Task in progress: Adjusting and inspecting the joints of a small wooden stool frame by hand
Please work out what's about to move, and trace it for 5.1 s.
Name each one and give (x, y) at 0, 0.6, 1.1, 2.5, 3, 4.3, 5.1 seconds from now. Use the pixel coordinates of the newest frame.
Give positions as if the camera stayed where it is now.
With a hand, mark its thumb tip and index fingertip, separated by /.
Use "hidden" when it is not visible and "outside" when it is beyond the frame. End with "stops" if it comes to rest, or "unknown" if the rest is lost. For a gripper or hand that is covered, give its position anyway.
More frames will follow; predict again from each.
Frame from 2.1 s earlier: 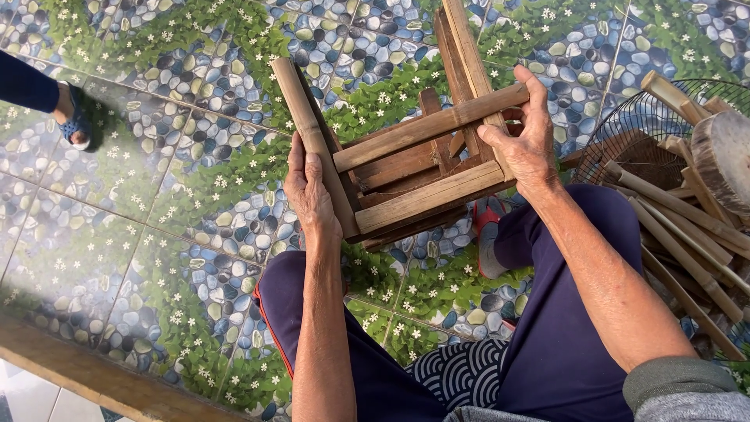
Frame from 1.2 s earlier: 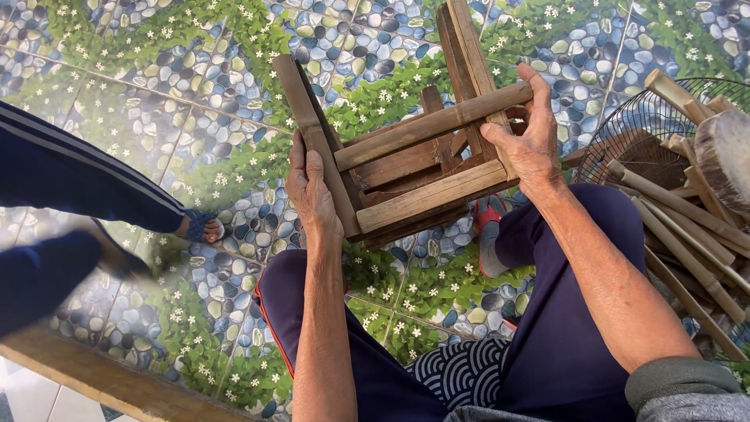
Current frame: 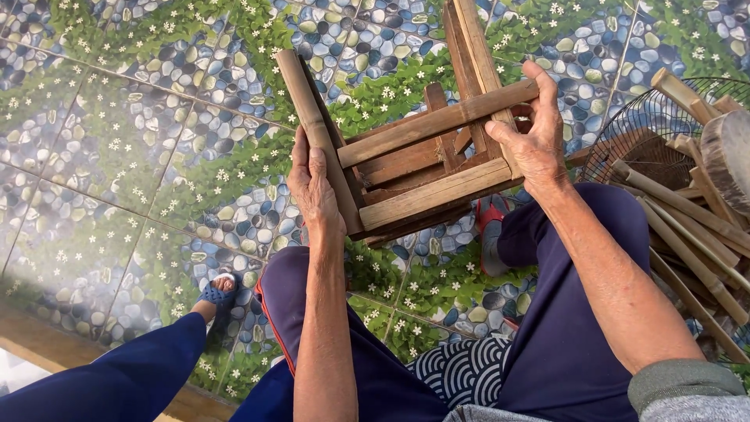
left hand: (314, 147)/(301, 127) (312, 147)/(302, 128) (313, 146)/(302, 127) (309, 146)/(303, 128) (299, 151)/(301, 136) (304, 156)/(304, 145) (318, 158)/(304, 143)

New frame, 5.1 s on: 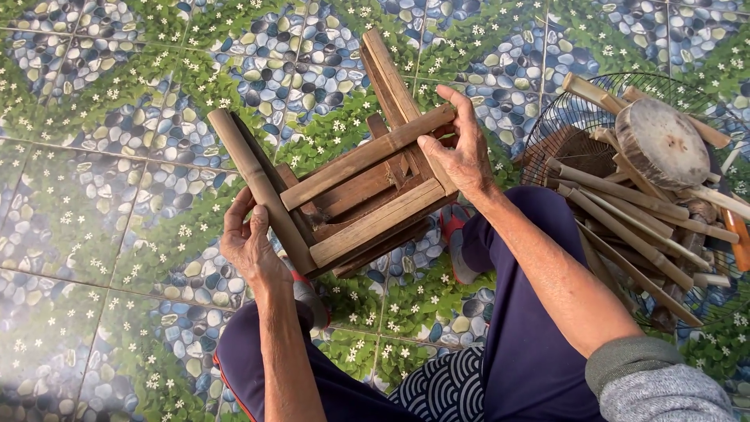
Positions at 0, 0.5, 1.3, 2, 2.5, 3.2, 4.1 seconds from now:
left hand: (260, 204)/(244, 192) (261, 203)/(244, 190) (259, 200)/(244, 190) (256, 201)/(240, 192) (273, 192)/(263, 180) (404, 147)/(402, 119) (406, 150)/(400, 129)
right hand: (423, 138)/(444, 88) (425, 140)/(436, 97) (424, 137)/(433, 102) (452, 105)/(440, 97) (455, 97)/(435, 101) (439, 100)/(422, 106) (436, 103)/(421, 114)

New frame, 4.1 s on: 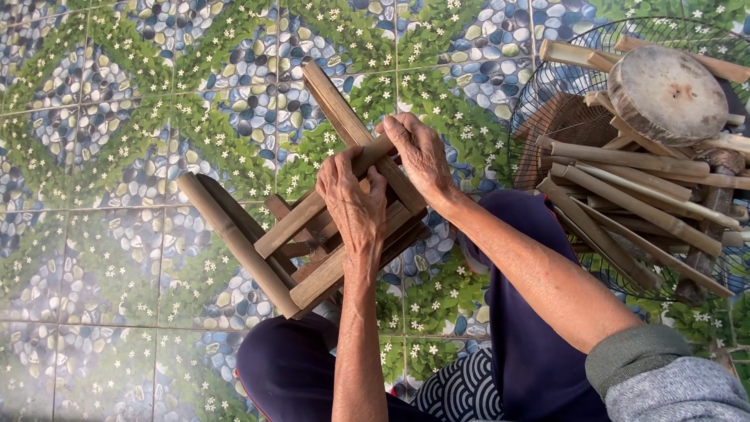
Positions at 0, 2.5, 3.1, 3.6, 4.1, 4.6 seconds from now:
right hand: (391, 123)/(382, 133) (374, 139)/(378, 127) (374, 141)/(380, 128) (380, 143)/(378, 130) (383, 141)/(396, 151) (375, 133)/(379, 120)

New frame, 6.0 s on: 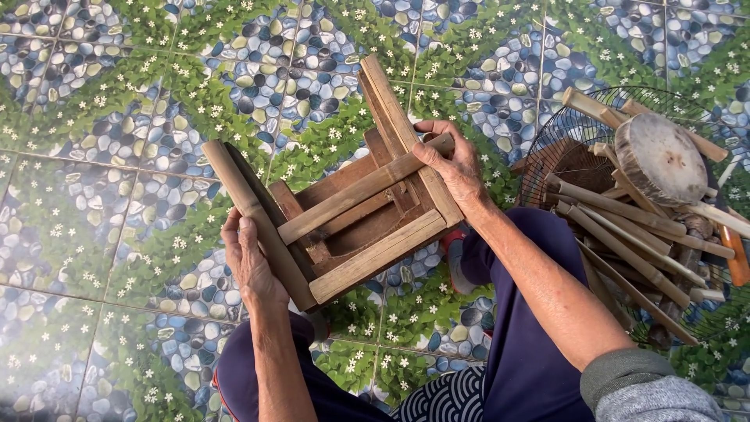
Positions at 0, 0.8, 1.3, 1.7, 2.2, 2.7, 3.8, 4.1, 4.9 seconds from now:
left hand: (241, 221)/(236, 211) (242, 220)/(238, 210) (242, 219)/(238, 209) (242, 218)/(238, 209) (242, 219)/(237, 209) (241, 218)/(237, 209) (241, 213)/(238, 204) (241, 214)/(237, 204) (258, 218)/(216, 197)
right hand: (413, 148)/(421, 130) (414, 144)/(419, 130) (412, 143)/(418, 130) (414, 142)/(419, 129) (409, 141)/(414, 128) (409, 140)/(415, 126) (403, 137)/(408, 124) (407, 139)/(412, 125) (413, 141)/(419, 116)

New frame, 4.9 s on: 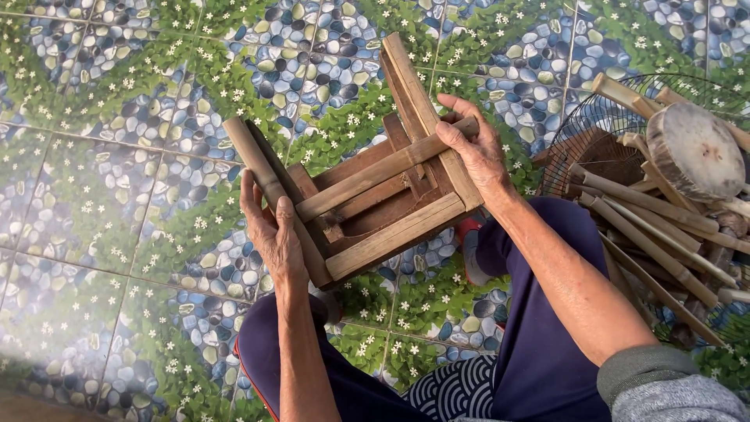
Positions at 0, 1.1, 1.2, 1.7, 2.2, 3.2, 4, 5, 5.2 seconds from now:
right hand: (435, 124)/(442, 98) (437, 126)/(436, 106) (437, 126)/(436, 106) (430, 126)/(434, 106) (432, 128)/(437, 108) (434, 124)/(438, 107) (427, 124)/(430, 107) (424, 121)/(422, 108) (421, 122)/(419, 107)

